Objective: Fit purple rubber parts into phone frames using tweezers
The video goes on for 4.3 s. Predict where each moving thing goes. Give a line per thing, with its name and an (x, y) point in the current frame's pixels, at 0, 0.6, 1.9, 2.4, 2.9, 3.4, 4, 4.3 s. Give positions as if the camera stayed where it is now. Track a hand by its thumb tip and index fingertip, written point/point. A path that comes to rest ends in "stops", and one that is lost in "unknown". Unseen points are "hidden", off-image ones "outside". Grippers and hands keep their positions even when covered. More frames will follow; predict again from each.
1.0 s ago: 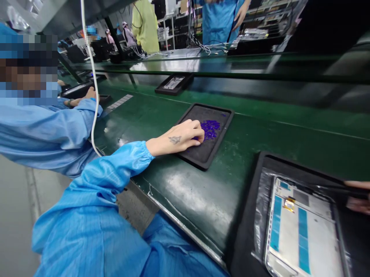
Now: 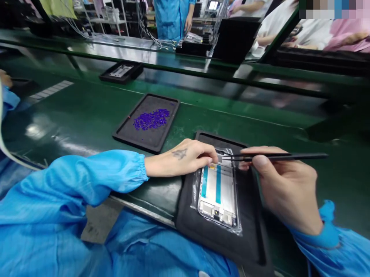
black tweezers: (276, 157) (253, 160) (253, 157) (246, 139) (248, 141) (245, 144) stops
silver phone frame with blue strips: (219, 190) (219, 190) (219, 190) (217, 184) (225, 183) (222, 181) stops
left hand: (214, 160)/(218, 164) (212, 165)/(215, 165) (213, 161)/(218, 159) (211, 226)/(219, 203) (227, 231)/(223, 201) (229, 226)/(223, 198) (228, 221)/(223, 198) (228, 227)/(223, 198)
right hand: (250, 152)/(242, 150) (230, 159)/(225, 159) (234, 154)/(231, 157) (231, 137)/(232, 141) (232, 139)/(231, 144) (227, 143)/(225, 147) stops

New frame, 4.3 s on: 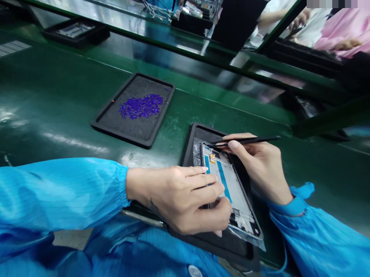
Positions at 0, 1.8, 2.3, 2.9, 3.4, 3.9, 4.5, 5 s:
silver phone frame with blue strips: (228, 189) (227, 187) (228, 186) (230, 186) (235, 195) stops

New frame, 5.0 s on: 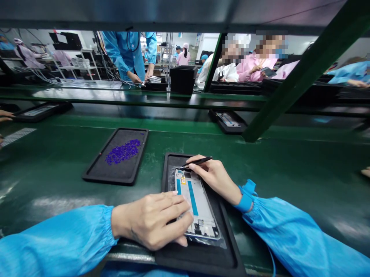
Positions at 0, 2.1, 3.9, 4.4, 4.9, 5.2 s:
black tweezers: (197, 162) (231, 200) (230, 202) (230, 201) (231, 201) (234, 200)
silver phone frame with blue strips: (195, 202) (178, 205) (174, 207) (173, 207) (175, 207) (184, 200)
left hand: (192, 248)/(191, 215) (204, 232)/(187, 239) (194, 238)/(183, 244) (191, 239)/(186, 244) (198, 236)/(191, 246) (222, 235)/(214, 239)
right hand: (190, 163)/(186, 165) (220, 200)/(215, 204) (219, 203)/(212, 206) (220, 204)/(213, 206) (220, 205)/(213, 207) (220, 200)/(212, 202)

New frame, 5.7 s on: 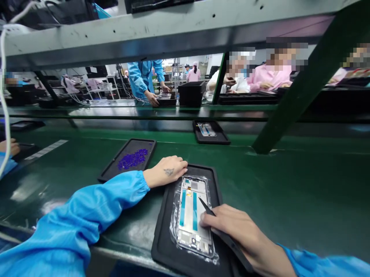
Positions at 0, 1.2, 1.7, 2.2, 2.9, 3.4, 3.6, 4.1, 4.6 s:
black tweezers: (224, 235) hidden hidden hidden (247, 116) (245, 117) (246, 115) stops
left hand: (186, 169)/(183, 172) (244, 104)/(238, 103) unknown
right hand: (220, 231)/(201, 223) (203, 166)/(192, 161) unknown

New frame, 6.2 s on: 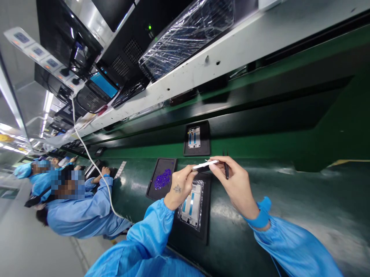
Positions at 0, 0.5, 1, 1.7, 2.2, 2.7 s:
left hand: (195, 170)/(199, 170) (193, 171)/(196, 175) (211, 180)/(217, 170) (224, 210)/(233, 208) unknown

